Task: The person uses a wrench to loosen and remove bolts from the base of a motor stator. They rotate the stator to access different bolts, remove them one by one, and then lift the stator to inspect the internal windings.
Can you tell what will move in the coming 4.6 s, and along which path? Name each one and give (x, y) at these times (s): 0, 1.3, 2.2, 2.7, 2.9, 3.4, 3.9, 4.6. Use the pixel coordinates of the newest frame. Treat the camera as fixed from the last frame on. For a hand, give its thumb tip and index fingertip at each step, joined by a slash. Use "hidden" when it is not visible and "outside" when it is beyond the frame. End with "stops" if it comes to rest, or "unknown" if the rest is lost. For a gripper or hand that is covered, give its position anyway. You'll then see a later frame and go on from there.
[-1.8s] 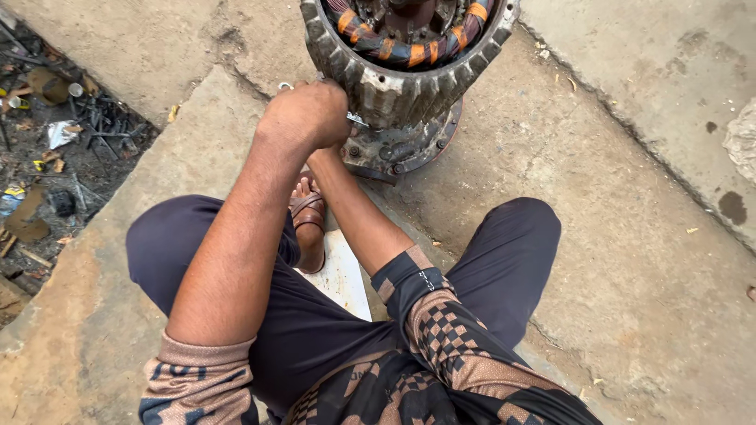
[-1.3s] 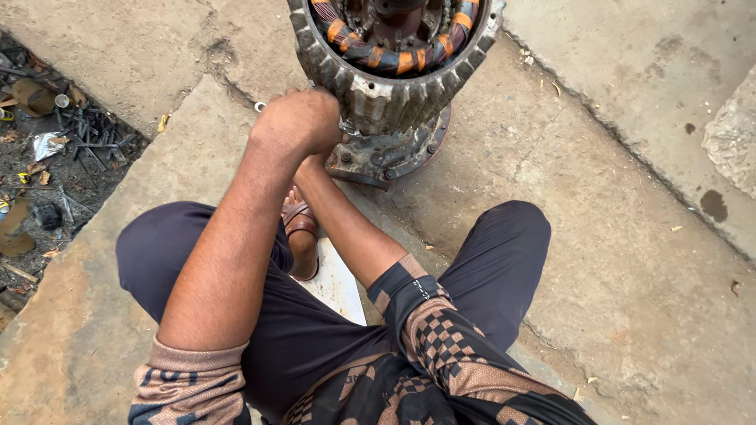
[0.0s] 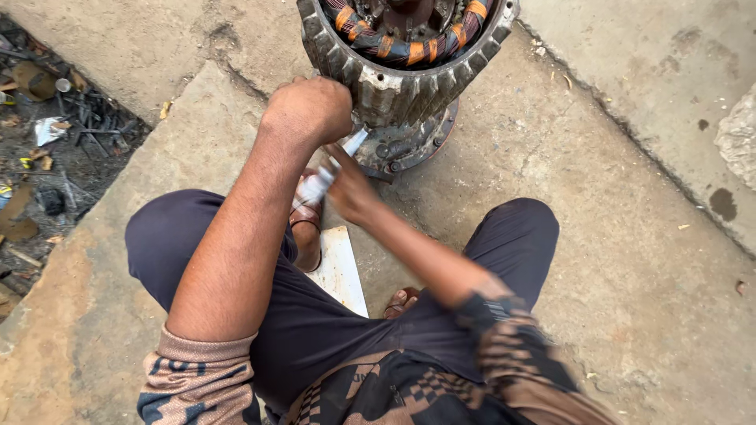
silver ring wrench: (333, 165) (392, 187) (320, 116) (311, 119) (329, 163) (430, 126) (362, 189) (303, 110)
left hand: (329, 115)/(327, 107) (325, 122)/(316, 109) (337, 133)/(323, 111) (327, 130)/(323, 113) (330, 128)/(328, 116) (329, 131)/(324, 115) (324, 136)/(311, 121) (328, 133)/(310, 125)
right hand: (325, 148)/(320, 136) (387, 191)/(388, 190) (334, 107)/(329, 99) (324, 107)/(319, 106) (315, 151)/(314, 134) (417, 139)/(423, 141) (348, 191)/(343, 192) (335, 96)/(321, 93)

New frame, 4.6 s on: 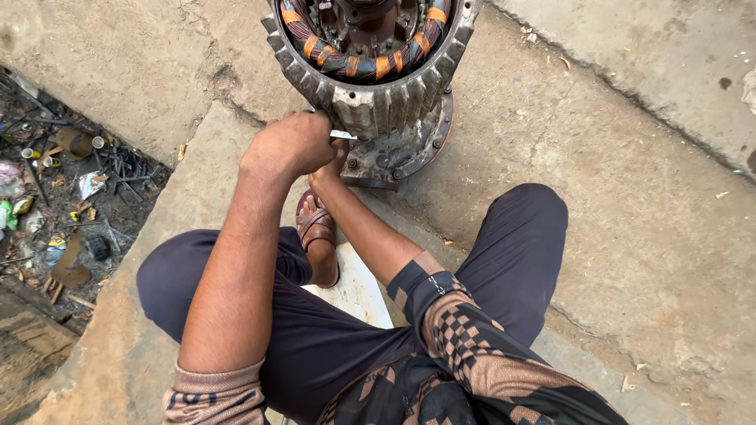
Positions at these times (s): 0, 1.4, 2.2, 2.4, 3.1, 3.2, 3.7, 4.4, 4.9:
silver ring wrench: (310, 130) (439, 129) (315, 130) (317, 127) (416, 138) (414, 153) (345, 189) (325, 159) (412, 154)
right hand: (338, 112)/(324, 112) (436, 141)/(436, 138) (331, 114)/(324, 110) (316, 120)/(317, 120) (409, 145)/(413, 134) (403, 157)/(407, 149) (351, 166)/(348, 163) (311, 141)/(318, 133) (392, 150)/(398, 158)

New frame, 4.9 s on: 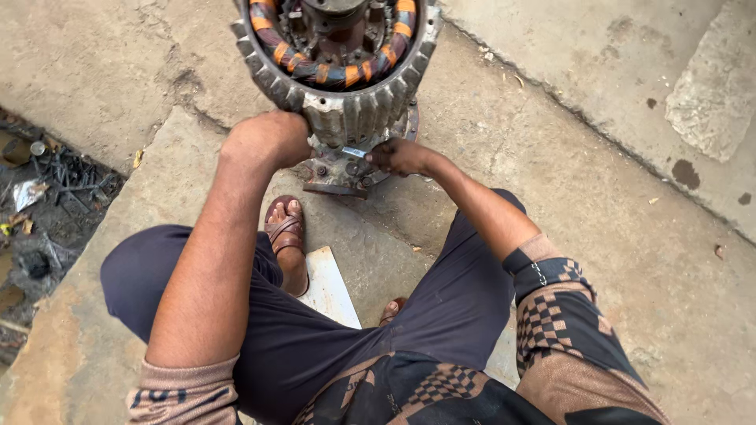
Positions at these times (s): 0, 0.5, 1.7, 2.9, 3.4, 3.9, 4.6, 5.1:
silver ring wrench: (380, 162) (327, 199) (378, 174) (296, 127) (292, 151) (292, 177) (290, 185) (300, 140)
right hand: (361, 158)/(367, 166) (324, 179)/(321, 182) (356, 175)/(362, 175) (274, 144)/(280, 132) (280, 131)/(281, 124) (285, 153)/(278, 160) (303, 156)/(305, 154) (312, 127)/(313, 126)

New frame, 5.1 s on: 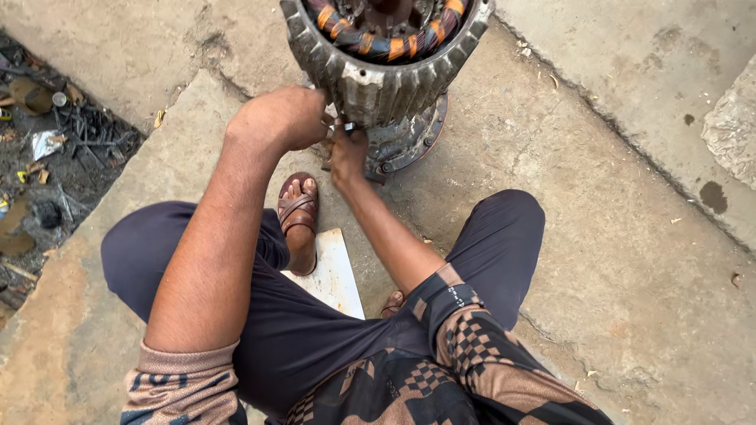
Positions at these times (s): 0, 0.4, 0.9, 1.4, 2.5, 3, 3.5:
finned motor stator with orange-taped windings: (387, 66) (387, 66) (387, 66) (387, 66) (388, 58) (399, 23) (354, 36)
silver ring wrench: (325, 119) (325, 129) (356, 186) (378, 194) (443, 205) stops
left hand: (308, 126)/(309, 123) (312, 123)/(310, 117) (316, 123)/(311, 122) (322, 109)/(312, 99) outside outside outside
right hand: (338, 108)/(338, 107) (330, 104)/(339, 105) (329, 146)/(339, 133) (356, 132)/(364, 150) outside outside (507, 44)/(506, 58)

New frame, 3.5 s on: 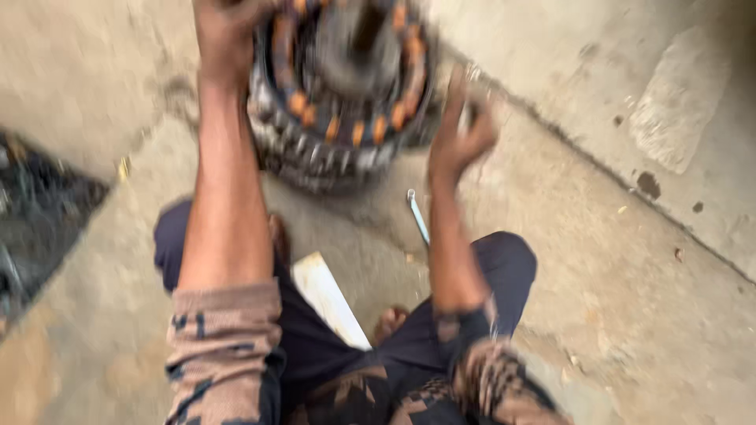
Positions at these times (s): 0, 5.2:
finned motor stator with orange-taped windings: (343, 94) (387, 105)
silver ring wrench: (418, 218) (402, 165)
left hand: outside (304, 32)/(289, 10)
right hand: (460, 78)/(460, 89) (392, 165)/(386, 156)

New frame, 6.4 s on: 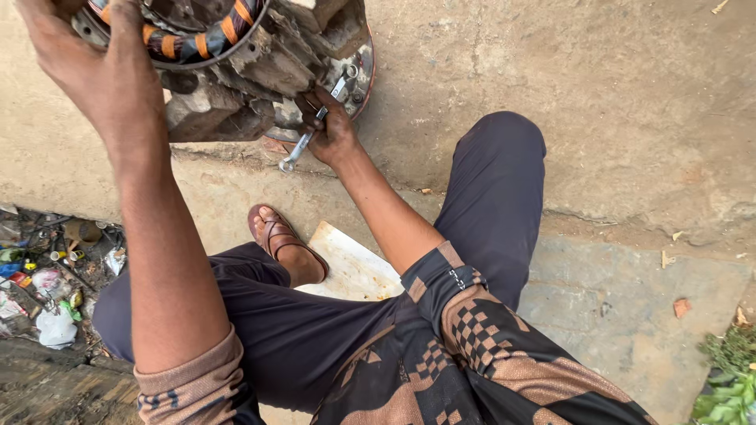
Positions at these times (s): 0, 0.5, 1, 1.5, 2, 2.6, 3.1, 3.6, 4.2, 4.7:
silver ring wrench: (317, 120) (312, 119) (311, 118) (280, 134) (326, 149) (347, 135) (269, 127) (357, 92) (299, 144) (365, 129)
left hand: (132, 13)/outside outside outside outside (121, 12)/outside (124, 1)/outside (120, 7)/(113, 7) (127, 5)/outside outside (148, 8)/(121, 2)
right hand: (313, 73)/(306, 83) (314, 70)/(305, 86) (311, 64)/(303, 85) (282, 100)/(275, 100) (302, 135)/(303, 122) (332, 134)/(333, 132) (257, 104)/(266, 101) (353, 91)/(350, 92) (286, 123)/(289, 117) (330, 134)/(326, 124)

